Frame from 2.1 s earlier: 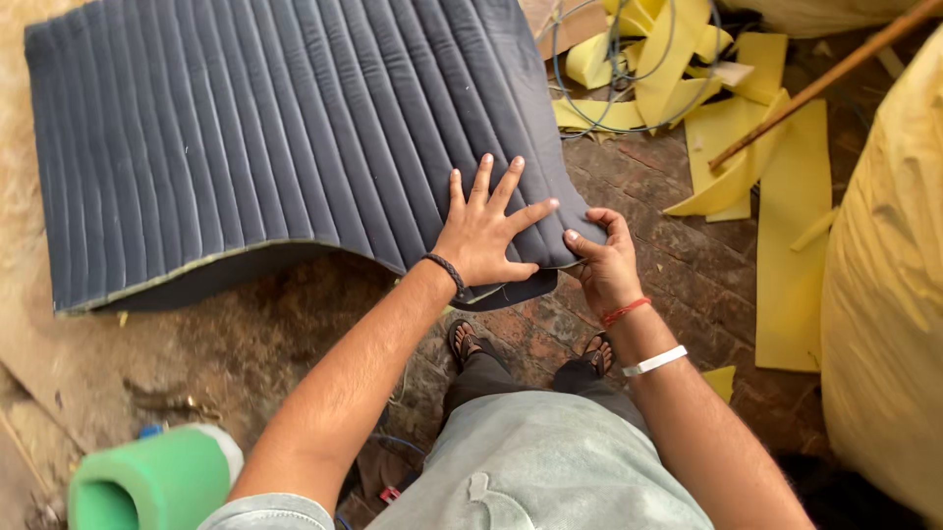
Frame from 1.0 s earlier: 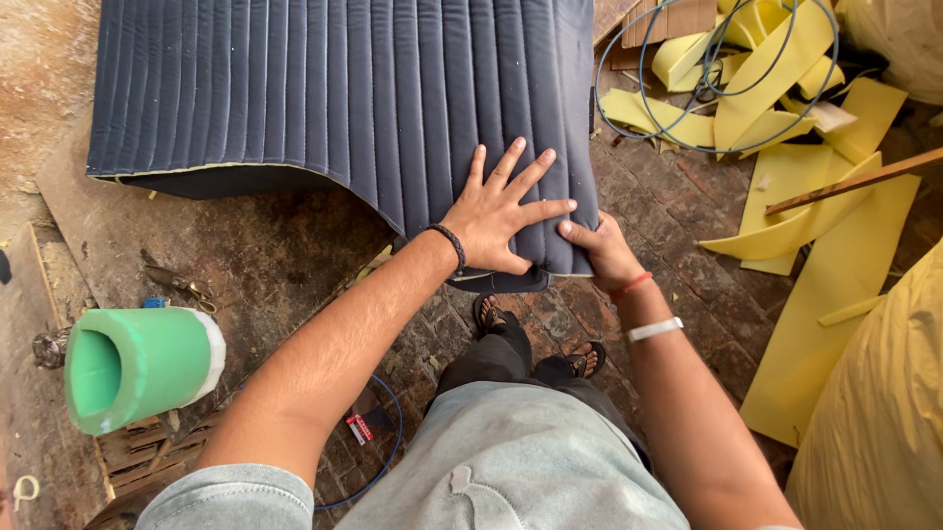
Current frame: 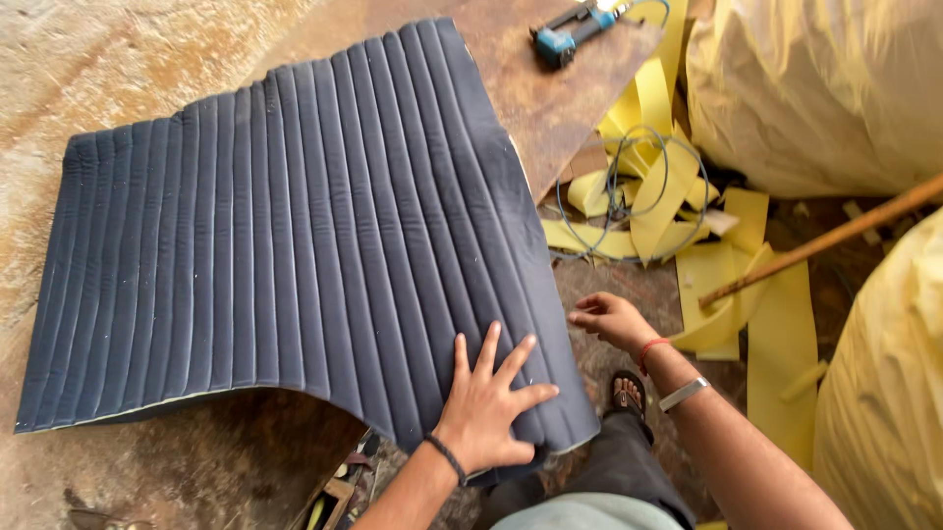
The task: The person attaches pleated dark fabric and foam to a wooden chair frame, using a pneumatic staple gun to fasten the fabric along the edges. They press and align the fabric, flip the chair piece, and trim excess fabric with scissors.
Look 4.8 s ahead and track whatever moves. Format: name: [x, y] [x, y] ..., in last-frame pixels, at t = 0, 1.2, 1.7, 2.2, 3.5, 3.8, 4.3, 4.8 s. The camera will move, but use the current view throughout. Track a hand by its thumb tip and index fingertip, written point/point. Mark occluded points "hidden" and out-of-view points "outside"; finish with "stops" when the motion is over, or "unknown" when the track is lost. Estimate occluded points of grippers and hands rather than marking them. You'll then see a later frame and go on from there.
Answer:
chair piece covered in dark pleated fabric: [302, 250] [362, 8] [356, 51] [374, 63] [381, 136] [381, 144] [371, 144] [372, 149]
blue pneumatic staple gun: [572, 32] [572, 32] [559, 61] [598, 180] [558, 196] [543, 237] [535, 240] [549, 231]
left hand: [527, 449]/[551, 395] [524, 150]/[515, 114] [511, 174]/[498, 139] [516, 167]/[526, 132] [492, 208]/[484, 144] [464, 220]/[491, 148] [459, 215]/[495, 146] [498, 173]/[473, 127]
right hand: [570, 319]/[575, 308] [580, 97]/[580, 68] [561, 81]/[546, 43] [600, 180]/[585, 183] [556, 194]/[537, 191] [543, 236]/[521, 230] [530, 241]/[512, 237] [547, 225]/[525, 223]

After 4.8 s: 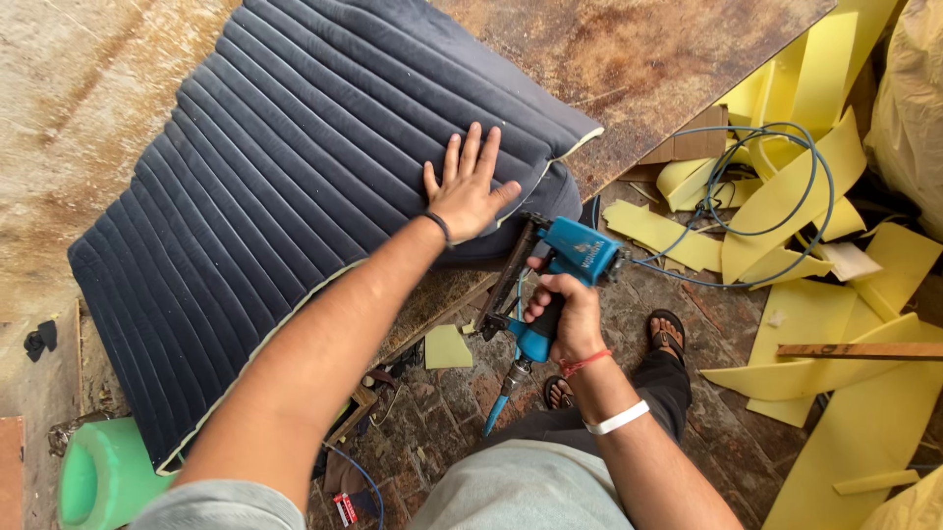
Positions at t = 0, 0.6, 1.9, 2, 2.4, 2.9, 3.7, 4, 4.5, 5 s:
chair piece covered in dark pleated fabric: [302, 191] [298, 178] [288, 193] [282, 184] [262, 186] [283, 180] stops
blue pneumatic staple gun: [551, 280] [564, 247] [553, 252] [550, 245] [668, 281] [883, 215] [752, 106] [744, 116] [689, 97] [754, 144]
left hand: [518, 188]/[499, 125] [506, 220]/[509, 133] [497, 175]/[498, 128] [497, 174]/[497, 127] [507, 177]/[498, 126] [761, 249]/[785, 132] [596, 105]/[640, 107] [593, 203]/[602, 196] [589, 273]/[596, 256] [602, 269]/[611, 253]
right hand: [547, 275]/[529, 261] [558, 247]/[539, 240] [539, 280]/[540, 283] [541, 278]/[548, 265] [656, 319]/[655, 283] [855, 242]/[811, 192] [735, 139]/[730, 119] [718, 120]/[723, 127] [662, 85]/[672, 86] [762, 129]/[716, 139]

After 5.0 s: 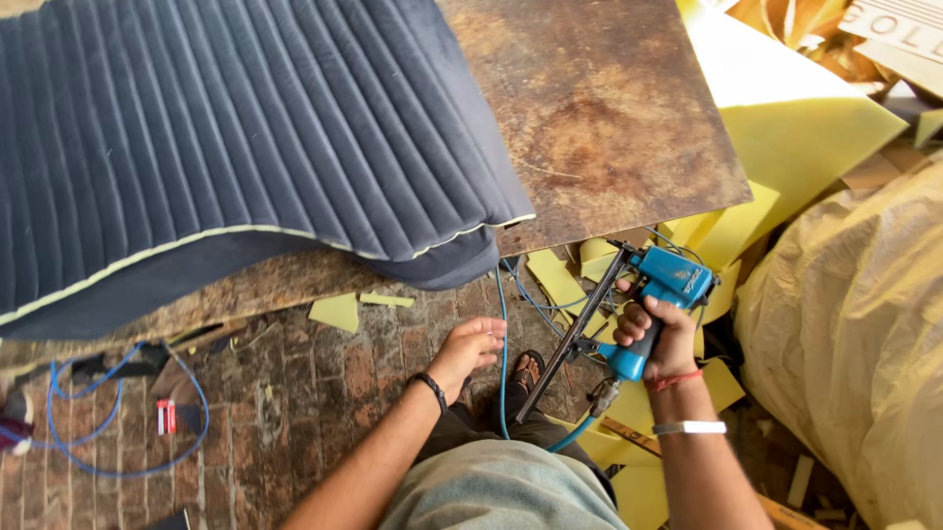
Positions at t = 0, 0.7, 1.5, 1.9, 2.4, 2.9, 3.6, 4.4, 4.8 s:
blue pneumatic staple gun: [641, 306] [387, 313] [90, 322] outside [24, 228] [3, 240] [12, 321] outside [411, 520]
left hand: [491, 339]/[505, 327] [279, 361]/[288, 347] [96, 439]/[115, 427] [20, 407]/[35, 405] outside outside outside [198, 512]/[224, 491] [311, 390]/[336, 410]
right hand: [651, 299]/[621, 284] [392, 324]/[364, 314] [92, 326]/[75, 315] outside [12, 234]/[35, 224] outside/[19, 227] [11, 333]/[16, 299] outside/[284, 511] outside/[442, 485]

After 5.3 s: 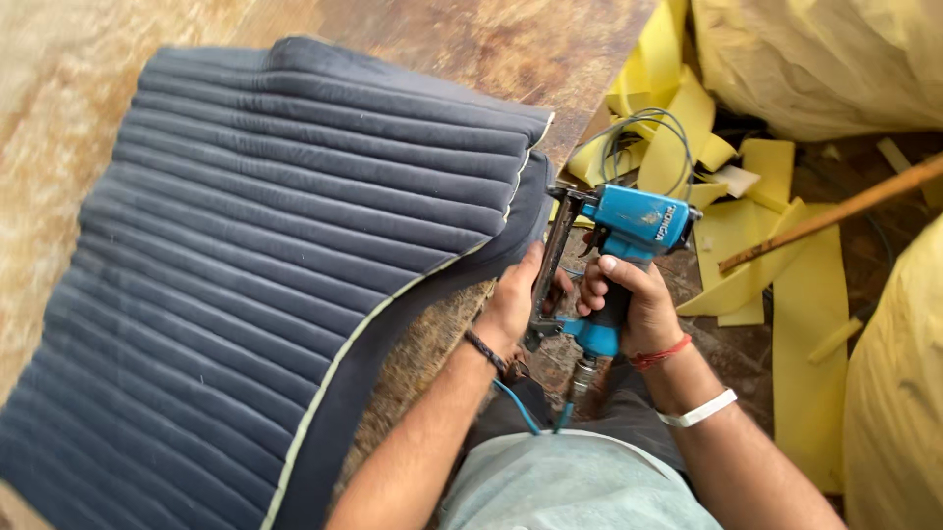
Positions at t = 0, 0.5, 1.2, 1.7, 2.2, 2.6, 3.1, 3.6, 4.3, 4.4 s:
chair piece covered in dark pleated fabric: [250, 265] [253, 291] [251, 290] [248, 292] [245, 290] [246, 291] [245, 296] [246, 294] [251, 291] [254, 292]
blue pneumatic staple gun: [607, 253] [551, 227] [566, 218] [554, 225] [556, 220] [561, 202] [567, 193] [560, 192] [538, 91] [535, 89]
left hand: [536, 241]/[568, 286] [455, 167]/[421, 139] [451, 166]/[419, 139] [454, 168]/[419, 140] [457, 166]/[420, 136] [492, 193]/[448, 128] [486, 207]/[453, 132] [484, 221]/[454, 129] [473, 145]/[454, 116] [472, 146]/[453, 117]
right hand: [606, 259]/[593, 259] [546, 241]/[523, 232] [563, 229]/[539, 228] [551, 234]/[526, 233] [548, 237]/[539, 238] [574, 241]/[565, 208] [589, 222]/[532, 190] [574, 210]/[538, 187] [533, 120]/[500, 97] [527, 113]/[511, 93]

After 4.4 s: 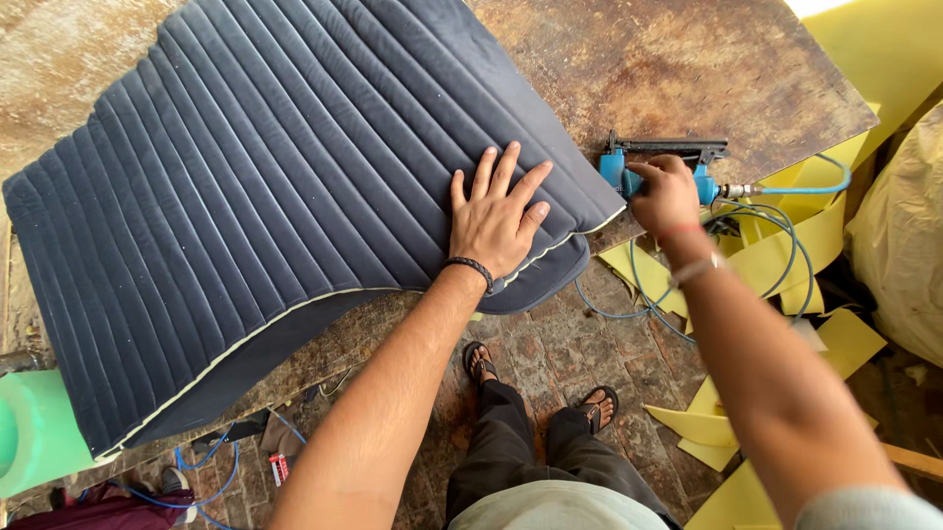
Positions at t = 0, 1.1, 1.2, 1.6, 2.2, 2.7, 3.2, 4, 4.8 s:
chair piece covered in dark pleated fabric: [287, 191] [269, 202] [271, 199] stops
right hand: [632, 188]/[629, 158] [542, 273]/[540, 266] [537, 272]/[539, 262] [532, 264]/[538, 261] [542, 269]/[549, 273] [537, 260]/[537, 258] [537, 259]/[538, 259] [534, 267]/[534, 264] [530, 271]/[533, 261]

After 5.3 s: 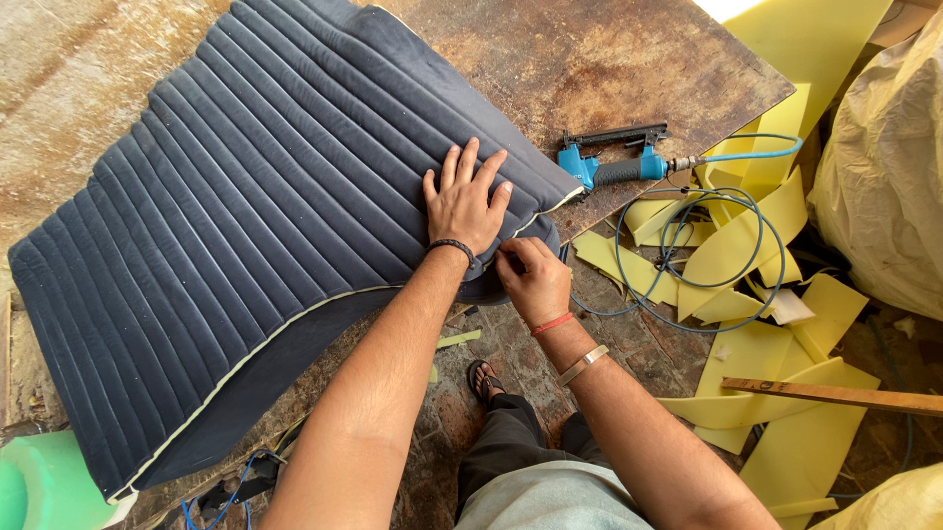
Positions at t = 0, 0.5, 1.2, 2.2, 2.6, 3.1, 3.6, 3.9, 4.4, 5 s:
chair piece covered in dark pleated fabric: [265, 221] [266, 221] [238, 223] [230, 194] [220, 176] [262, 238] [250, 251] [240, 264] [248, 249] [263, 243]
left hand: [506, 187]/[500, 150] [505, 186]/[500, 151] [511, 183]/[502, 145] [487, 142]/[410, 116] [480, 178]/[467, 160] [402, 468]/[360, 418] [445, 302]/[357, 294] [378, 248]/[367, 247] [387, 242]/[387, 242] [414, 138]/[381, 117]
right hand: [498, 256]/[505, 247] [517, 261]/[523, 259] [613, 247]/[616, 230] [401, 105]/[428, 65] [374, 122]/[390, 113] [459, 328]/[427, 322] [437, 119]/[384, 118] [384, 110]/[375, 128] [413, 132]/[405, 132] [424, 130]/[427, 121]

